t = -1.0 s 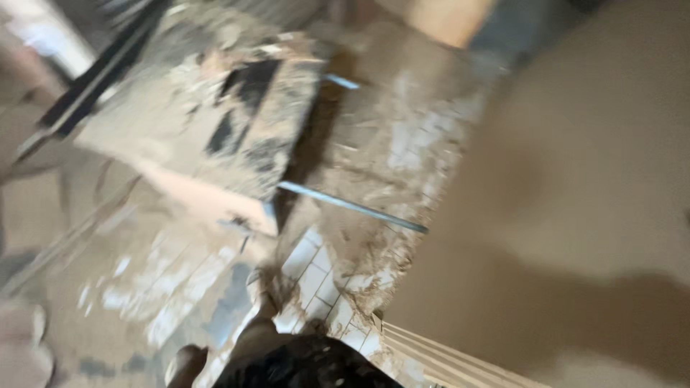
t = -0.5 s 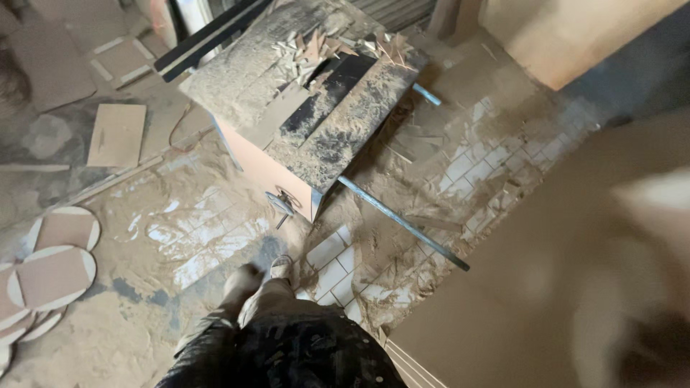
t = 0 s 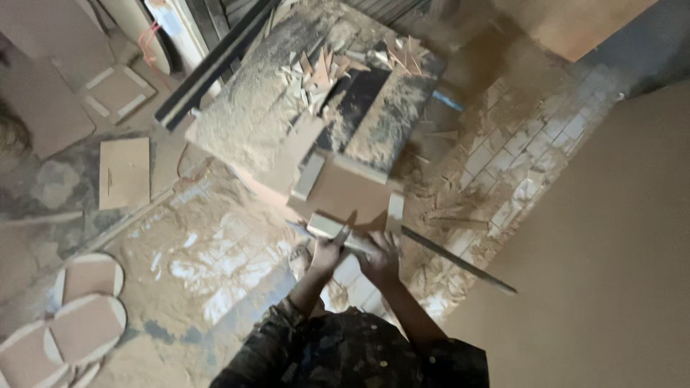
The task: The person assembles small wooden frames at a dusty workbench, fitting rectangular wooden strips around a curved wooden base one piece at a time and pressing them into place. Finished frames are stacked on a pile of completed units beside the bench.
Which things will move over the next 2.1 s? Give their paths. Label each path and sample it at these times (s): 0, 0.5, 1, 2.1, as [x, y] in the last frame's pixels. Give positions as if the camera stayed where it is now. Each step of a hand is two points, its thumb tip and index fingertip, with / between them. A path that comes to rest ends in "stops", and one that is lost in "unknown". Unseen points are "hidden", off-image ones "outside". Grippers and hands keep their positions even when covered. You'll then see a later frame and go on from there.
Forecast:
square brown board with wooden edge strips: [347, 197] [355, 158] [364, 141] [366, 135]
left hand: [353, 235]/[354, 223] [336, 176]/[338, 184] [337, 165]/[339, 173] [339, 160]/[338, 172]
right hand: [352, 248]/[355, 235] [378, 187]/[385, 189] [384, 174]/[399, 167] [384, 169]/[398, 161]

